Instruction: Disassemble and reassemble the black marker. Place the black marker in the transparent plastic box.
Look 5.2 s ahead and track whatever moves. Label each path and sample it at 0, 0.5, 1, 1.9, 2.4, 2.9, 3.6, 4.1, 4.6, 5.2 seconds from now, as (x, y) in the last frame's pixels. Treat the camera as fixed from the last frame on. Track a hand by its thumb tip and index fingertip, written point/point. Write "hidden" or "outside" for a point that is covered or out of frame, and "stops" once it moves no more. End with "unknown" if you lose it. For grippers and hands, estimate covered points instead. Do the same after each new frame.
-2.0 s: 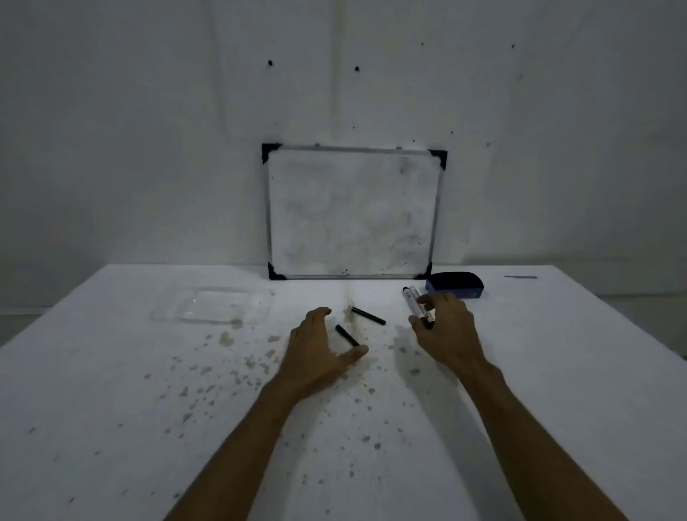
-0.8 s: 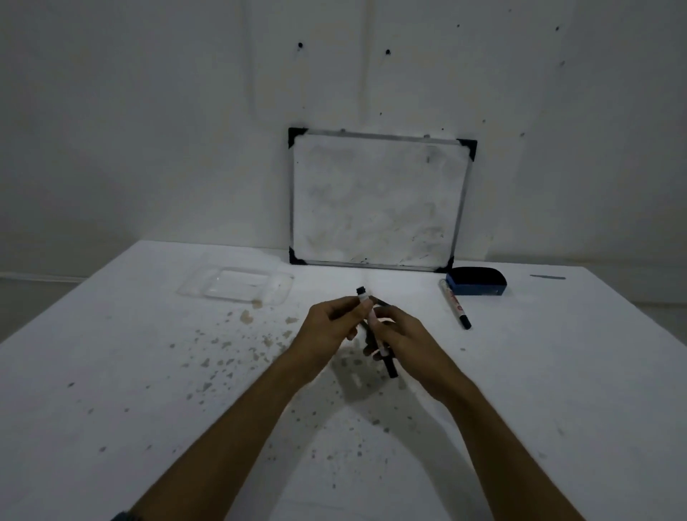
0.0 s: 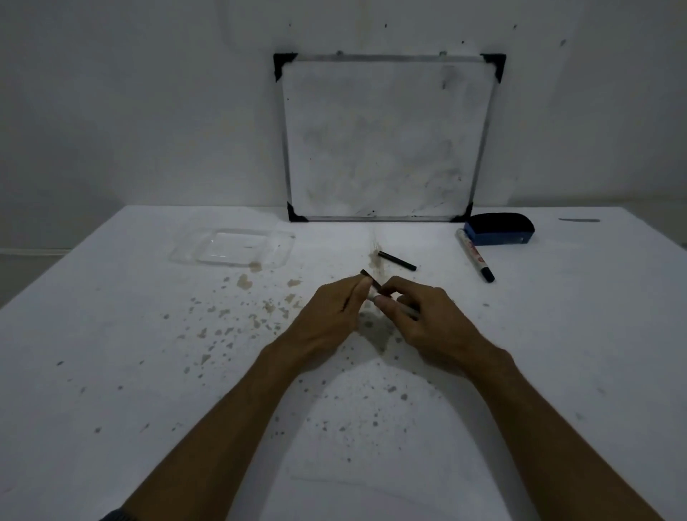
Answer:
white marker with black cap and black end: (397, 306) (396, 297) (394, 289) (400, 261) (361, 283) (364, 273) (426, 272) (418, 284) (421, 295) (421, 295)
black ink cartridge: hidden hidden hidden hidden hidden hidden (341, 311) (321, 274) (276, 263) (242, 226)
left hand: (367, 277)/(371, 303) (352, 267)/(366, 290) (350, 289)/(344, 286) (361, 271)/(367, 280) (334, 272)/(377, 278) (343, 269)/(378, 275) (355, 285)/(369, 282) (331, 270)/(336, 268) (274, 264)/(285, 255) (240, 232)/(245, 224)
right hand: (377, 297)/(378, 300) (377, 289)/(379, 280) (383, 285)/(384, 271) (394, 264)/(382, 263) (348, 296)/(346, 292) (350, 284)/(351, 281) (421, 266)/(407, 285) (417, 280)/(427, 278) (324, 308)/(326, 288) (270, 269)/(285, 253)

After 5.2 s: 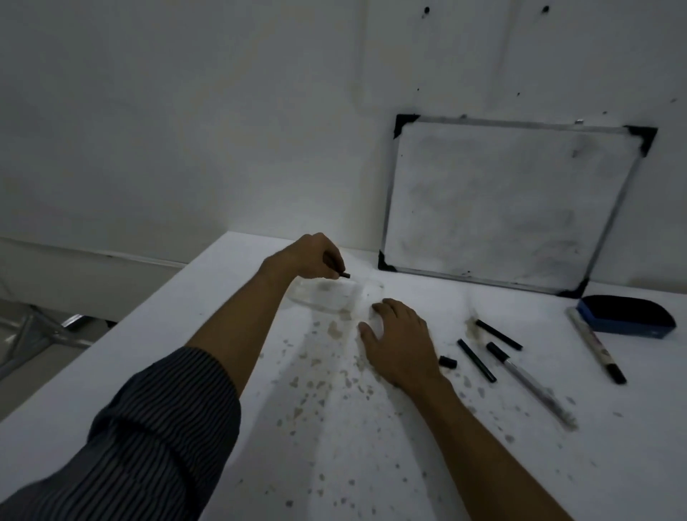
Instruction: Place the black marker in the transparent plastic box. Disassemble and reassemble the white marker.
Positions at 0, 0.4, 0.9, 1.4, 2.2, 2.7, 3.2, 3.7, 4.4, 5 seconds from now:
white marker with black cap and black end: (531, 385) (531, 385) (530, 382) (530, 380) (462, 381) (425, 358) (432, 345) (441, 359) (444, 363) (427, 350)
black ink cartridge: (477, 361) (477, 361) (477, 361) (477, 361) (477, 361) (472, 356) (491, 329) (503, 344) (482, 350) hidden
black ink cartridge: (338, 272) (327, 300) stops
left hand: (335, 277)/(340, 269) (341, 267)/(345, 260) (455, 355)/(454, 346) (476, 391)/(473, 352) (480, 389)/(471, 344) (442, 354)/(438, 348) (447, 341)/(452, 321) (453, 361)/(458, 341) (457, 362)/(464, 347) (436, 341)/(446, 342)
right hand: (363, 322)/(377, 305) (363, 324)/(376, 308) (500, 347)/(484, 337) (533, 392)/(541, 383) (501, 371)/(489, 369) (484, 358)/(495, 348) (509, 348)/(504, 346) (519, 343)/(500, 343) (492, 348)/(489, 333) (448, 373)/(444, 356)

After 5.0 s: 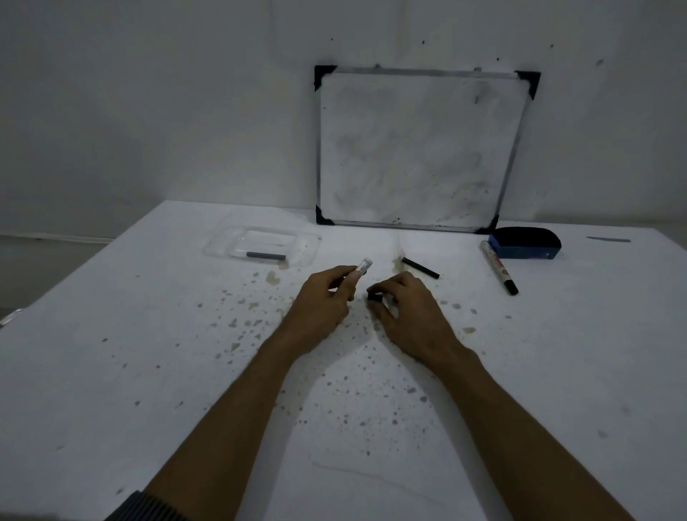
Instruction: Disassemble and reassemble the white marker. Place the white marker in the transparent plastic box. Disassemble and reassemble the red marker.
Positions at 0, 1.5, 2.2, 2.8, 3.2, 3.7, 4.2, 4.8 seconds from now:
white marker with black cap and black end: (350, 280) (366, 295) (312, 275) (307, 273) stops
red-labelled marker with black cap: (499, 267) (499, 267) (499, 267) (499, 267) (499, 267) (502, 268) (495, 264) (406, 287)
small black marker end plug: (375, 295) (390, 280) (328, 250) (322, 252) stops
small white and black marker end plug: (484, 244) (484, 244) (484, 244) (484, 244) (484, 244) (488, 244) (480, 231) (382, 241)
left hand: (355, 270)/(366, 272) (372, 288)/(382, 284) (308, 283)/(304, 285) (311, 283)/(294, 280) (392, 291)/(386, 281) (466, 328)/(455, 297) (469, 301)/(453, 283) (385, 256)/(397, 255)
right hand: (372, 300)/(370, 288) (398, 284)/(391, 274) (367, 276)/(369, 272) (355, 301)/(376, 280) (431, 290)/(423, 281) (504, 282)/(528, 274) (507, 285)/(509, 282) (421, 313)/(415, 308)

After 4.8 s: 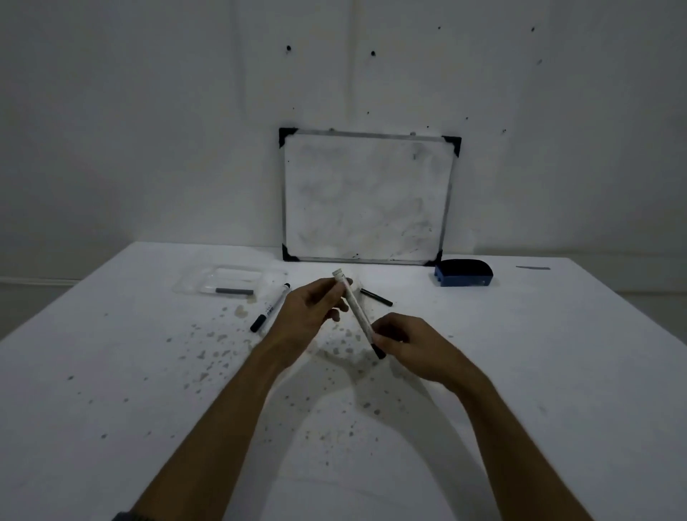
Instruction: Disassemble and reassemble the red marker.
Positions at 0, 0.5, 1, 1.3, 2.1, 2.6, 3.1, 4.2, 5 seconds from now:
red-labelled marker with black cap: (359, 313) (349, 312) (349, 327) (351, 327) (351, 333) (363, 319) (364, 325) (342, 308) (372, 293)
small white and black marker end plug: (338, 274) (333, 302) hidden hidden hidden (332, 317) hidden hidden hidden
left hand: (340, 286)/(350, 285) (321, 296)/(336, 299) (341, 309)/(336, 331) (332, 306)/(330, 333) (329, 308)/(320, 343) (330, 312)/(323, 318) (338, 305)/(341, 304) (321, 310)/(354, 312) (334, 307)/(357, 316)
right hand: (371, 335)/(367, 330) (347, 305)/(348, 304) (351, 316)/(341, 333) (342, 318)/(338, 321) (336, 326)/(335, 325) (352, 317)/(354, 304) (346, 321)/(348, 308) (341, 308)/(340, 309) (357, 295)/(355, 299)

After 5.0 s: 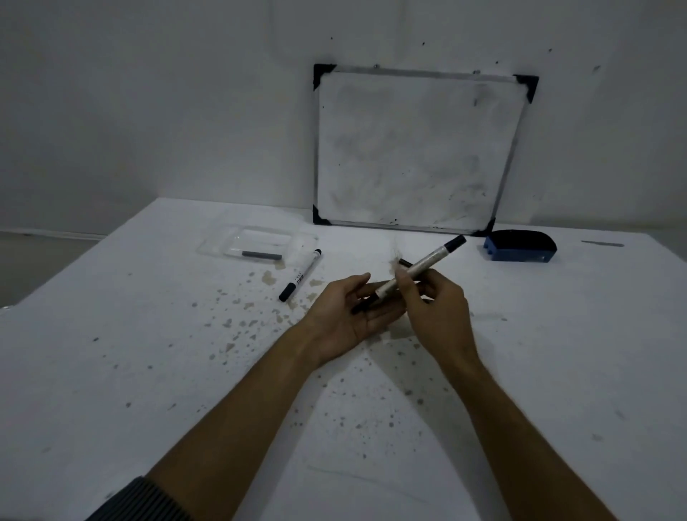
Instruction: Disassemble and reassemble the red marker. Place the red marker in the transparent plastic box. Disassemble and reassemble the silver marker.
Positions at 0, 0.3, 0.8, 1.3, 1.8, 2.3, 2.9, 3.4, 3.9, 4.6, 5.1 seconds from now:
red-labelled marker with black cap: (421, 266) (445, 275) (400, 299) (398, 312) (398, 312) (398, 312) (401, 312) (410, 294) (373, 272) (371, 274) (364, 283)
black ink cartridge: (365, 304) (382, 306) (335, 294) (251, 238) (268, 226) (255, 249) stops
left hand: (373, 280)/(399, 292) (385, 298)/(403, 301) (341, 295)/(345, 289) (257, 239)/(263, 235) (267, 230)/(270, 228) (280, 210)/(282, 209) (377, 308)/(377, 291) (408, 296)/(399, 284) (374, 270)/(374, 266) (374, 277)/(374, 265) (371, 288)/(370, 274)
right hand: (402, 267)/(398, 271) (435, 269)/(421, 285) (400, 303)/(405, 286) (317, 282)/(328, 266) (308, 279)/(323, 277) (315, 257)/(327, 242) (404, 315)/(413, 315) (447, 273)/(432, 277) (433, 272)/(434, 270) (428, 267)/(418, 269) (431, 267)/(424, 262)

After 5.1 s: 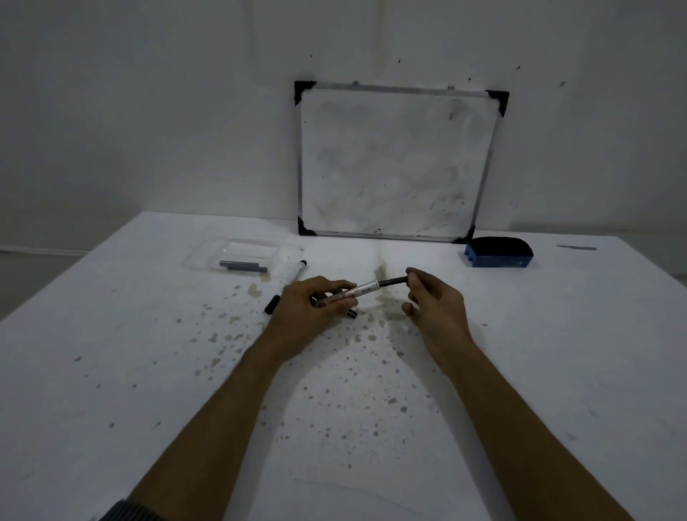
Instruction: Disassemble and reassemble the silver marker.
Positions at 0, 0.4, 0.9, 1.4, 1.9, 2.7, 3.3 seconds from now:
red-labelled marker with black cap: (347, 294) (337, 282) (343, 276) (360, 294) (366, 296) (361, 294) (353, 289)
small white and black marker end plug: (351, 314) (351, 314) (366, 293) (393, 270) (392, 277) (383, 280) (373, 262)
left hand: (354, 299)/(353, 285) (335, 279)/(344, 285) (339, 272)/(351, 276) (361, 293)/(366, 285) (362, 296)/(367, 288) (352, 291)/(364, 291) (344, 290)/(344, 288)
right hand: (412, 277)/(406, 271) (380, 284)/(378, 262) (366, 293)/(366, 287) (401, 272)/(392, 265) (396, 279)/(385, 273) (389, 283)/(382, 273) (367, 290)/(365, 277)

